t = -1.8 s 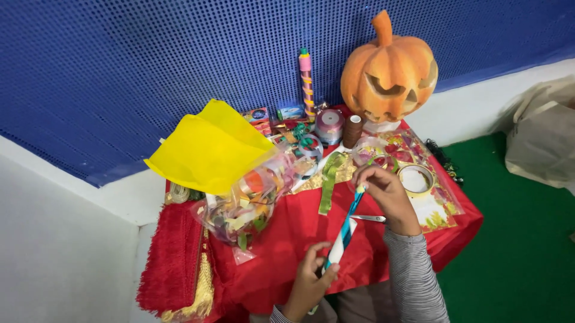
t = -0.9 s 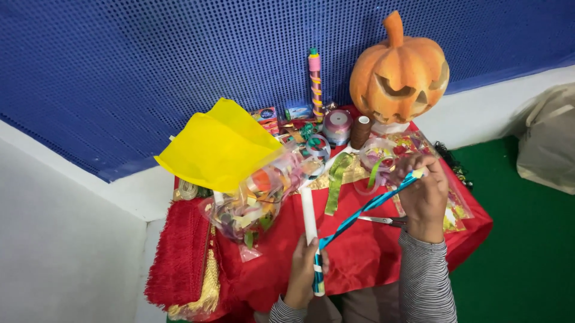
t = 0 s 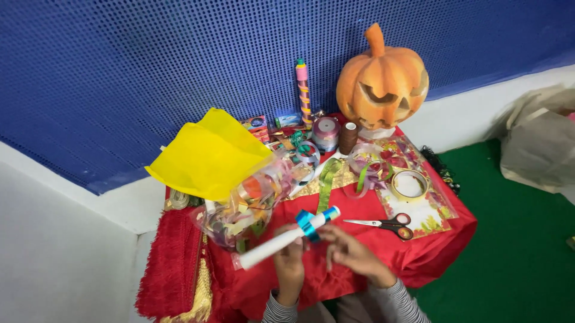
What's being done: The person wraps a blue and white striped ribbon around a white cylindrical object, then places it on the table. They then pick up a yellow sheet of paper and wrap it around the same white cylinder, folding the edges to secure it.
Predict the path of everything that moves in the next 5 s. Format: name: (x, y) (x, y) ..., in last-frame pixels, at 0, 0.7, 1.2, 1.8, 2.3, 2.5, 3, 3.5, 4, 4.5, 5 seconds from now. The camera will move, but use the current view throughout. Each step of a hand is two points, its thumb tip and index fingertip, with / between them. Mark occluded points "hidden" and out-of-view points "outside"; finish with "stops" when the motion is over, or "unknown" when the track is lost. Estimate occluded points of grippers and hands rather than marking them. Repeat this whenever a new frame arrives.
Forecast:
white cylindrical tube: (287, 239) (290, 241) (297, 238) (295, 252) (265, 240) (272, 237) (326, 261) (329, 261) (324, 267) (324, 278) (317, 267)
shiny blue ribbon: (310, 225) (317, 228) (315, 231) (349, 236) (326, 225) (317, 261) (338, 267) (337, 243) (336, 249) (333, 254) (331, 254)
left hand: (297, 238)/(297, 230) (299, 243)/(296, 236) (303, 239)/(302, 228) (303, 259)/(298, 252) (276, 238)/(271, 236) (277, 237)/(274, 228) (297, 251)/(301, 230) (327, 256)/(337, 255) (327, 261)/(328, 254) (328, 271)/(324, 269) (321, 262)/(317, 259)
right hand: (333, 254)/(321, 227) (368, 199)/(372, 181) (335, 237)/(326, 220) (337, 212)/(333, 216) (360, 239)/(354, 250) (354, 211)/(344, 201) (339, 227)/(341, 207) (328, 232)/(334, 214) (337, 231)/(336, 225) (343, 236)/(343, 237) (353, 243)/(351, 244)

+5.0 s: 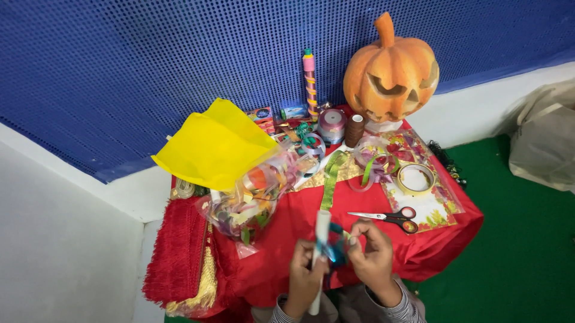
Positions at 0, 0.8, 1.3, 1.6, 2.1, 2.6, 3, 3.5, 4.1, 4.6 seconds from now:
white cylindrical tube: (319, 261) (251, 250) (161, 187) (167, 175) (146, 156) (156, 123) (179, 245) (226, 270) (247, 258) (259, 294)
shiny blue ribbon: (333, 249) (375, 126) (340, 167) (339, 159) stops
yellow sheet: (208, 153) (208, 153) (208, 153) (215, 154) (201, 150) (194, 103) (260, 212) (270, 257) (297, 268) (362, 234)
left hand: (323, 256)/(319, 252) (243, 239)/(245, 237) (171, 166)/(162, 174) (183, 165)/(158, 167) (151, 155)/(125, 147) (172, 113)/(143, 92) (202, 235)/(175, 201) (235, 256)/(223, 234) (259, 246)/(258, 225) (265, 284)/(267, 268)
right hand: (355, 238)/(353, 238) (438, 116)/(437, 117) (361, 152)/(359, 140) (357, 158)/(353, 146) (348, 177)/(340, 166) (341, 191)/(332, 177) (351, 220)/(323, 208) (340, 248)/(328, 218) (338, 242)/(329, 234) (343, 206)/(336, 188)

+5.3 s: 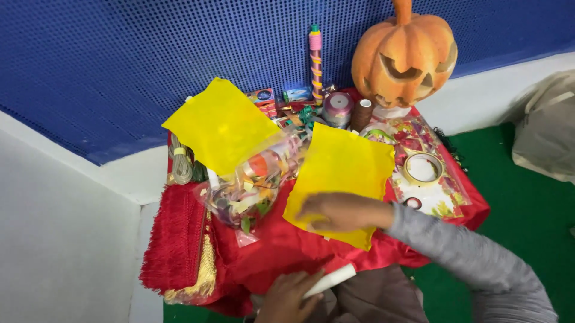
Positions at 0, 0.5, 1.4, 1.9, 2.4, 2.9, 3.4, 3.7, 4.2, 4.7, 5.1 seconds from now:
white cylindrical tube: (314, 287) (339, 229) (327, 222) (336, 213) (341, 228) (334, 223) stops
yellow sheet: (341, 182) (341, 183) (340, 194) (333, 198) (333, 200) (324, 194) stops
left hand: (320, 296)/(323, 269) (309, 244)/(302, 218) (320, 255)/(313, 237) (306, 252)/(299, 241) (290, 238)/(290, 221) (290, 216)/(291, 207) (288, 221)/(287, 206) (288, 229)/(294, 215) (298, 242)/(301, 227) (295, 243)/(296, 221) (294, 245)/(294, 219)
right hand: (311, 228)/(296, 221) (381, 240)/(375, 222) (356, 228)/(351, 217) (365, 215)/(357, 205) (373, 231)/(364, 219) (366, 218)/(356, 210) (365, 221)/(357, 211) (364, 222)/(354, 206) (378, 216)/(362, 200) (385, 228)/(364, 204) (377, 233)/(363, 208)

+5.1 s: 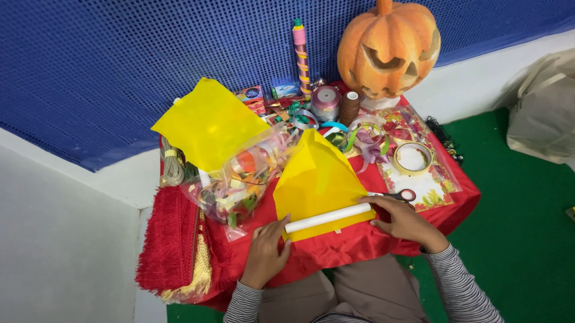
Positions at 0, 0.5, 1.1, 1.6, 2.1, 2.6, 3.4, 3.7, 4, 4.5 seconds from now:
left hand: (290, 241)/(289, 215) (291, 242)/(292, 220) (295, 243)/(291, 218) (301, 241)/(295, 214) (319, 237)/(314, 217) (326, 234)/(319, 216) (324, 229)/(321, 216) (324, 226)/(321, 217) (324, 224)/(321, 217) (321, 221)/(319, 216)
right hand: (372, 225)/(357, 201) (372, 224)/(359, 205) (370, 223)/(364, 210) (368, 220)/(363, 209) (368, 216)/(363, 210) (366, 222)/(362, 208) (349, 225)/(344, 213) (343, 222)/(342, 216) (341, 221)/(342, 215) (339, 215)/(342, 212)

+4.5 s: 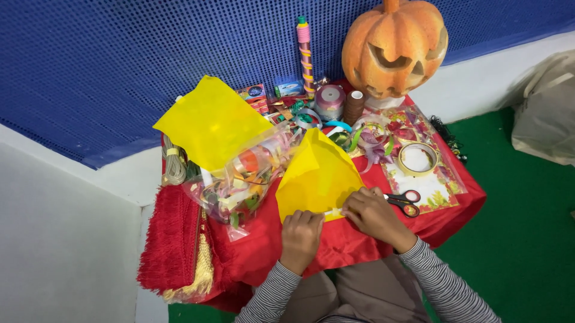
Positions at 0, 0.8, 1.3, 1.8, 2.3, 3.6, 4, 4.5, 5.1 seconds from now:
white cylindrical tube: (332, 214) (332, 211) (327, 213) hidden hidden (328, 218) (321, 216) (312, 217) hidden
left hand: (323, 220)/(321, 215) (319, 215)/(327, 212) (322, 220)/(327, 218) (319, 218)/(322, 217) (320, 217)/(317, 216) (320, 221)/(322, 219) (306, 213)/(304, 215) (264, 223)/(263, 215) (323, 229)/(321, 213)
right hand: (341, 214)/(344, 211) (343, 211)/(345, 206) (338, 218)/(338, 215) (337, 220)/(337, 215) (336, 222)/(334, 213) (336, 225)/(333, 216) (337, 223)/(336, 215) (336, 219)/(329, 208) (334, 216)/(329, 208)

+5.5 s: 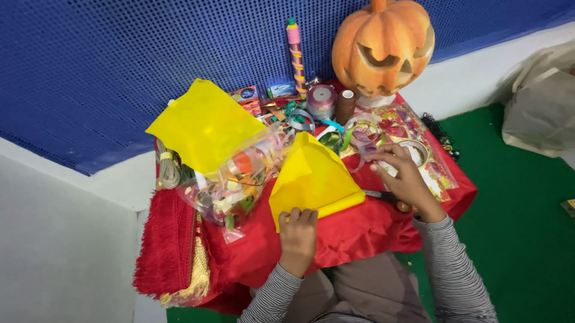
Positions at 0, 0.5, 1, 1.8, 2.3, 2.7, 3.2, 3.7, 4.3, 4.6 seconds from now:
yellow sheet: (314, 182) (311, 180) (311, 176) (310, 178) (311, 178) (309, 177) (310, 174) (315, 171) stops
left hand: (311, 224)/(314, 213) (309, 212)/(314, 212) (306, 209)/(313, 212) (287, 199)/(285, 205) (291, 204)/(283, 195) (330, 229)/(317, 205) (337, 234)/(314, 200) (333, 222)/(311, 191) (326, 209)/(311, 181) (308, 200)/(308, 181)
right hand: (371, 167)/(365, 157) (342, 206)/(341, 201) (330, 210)/(329, 203) (331, 208)/(327, 201) (328, 207)/(327, 201) (327, 202)/(328, 199) (326, 198)/(326, 197) (362, 160)/(348, 154) (339, 186)/(335, 183) (367, 196)/(365, 188)

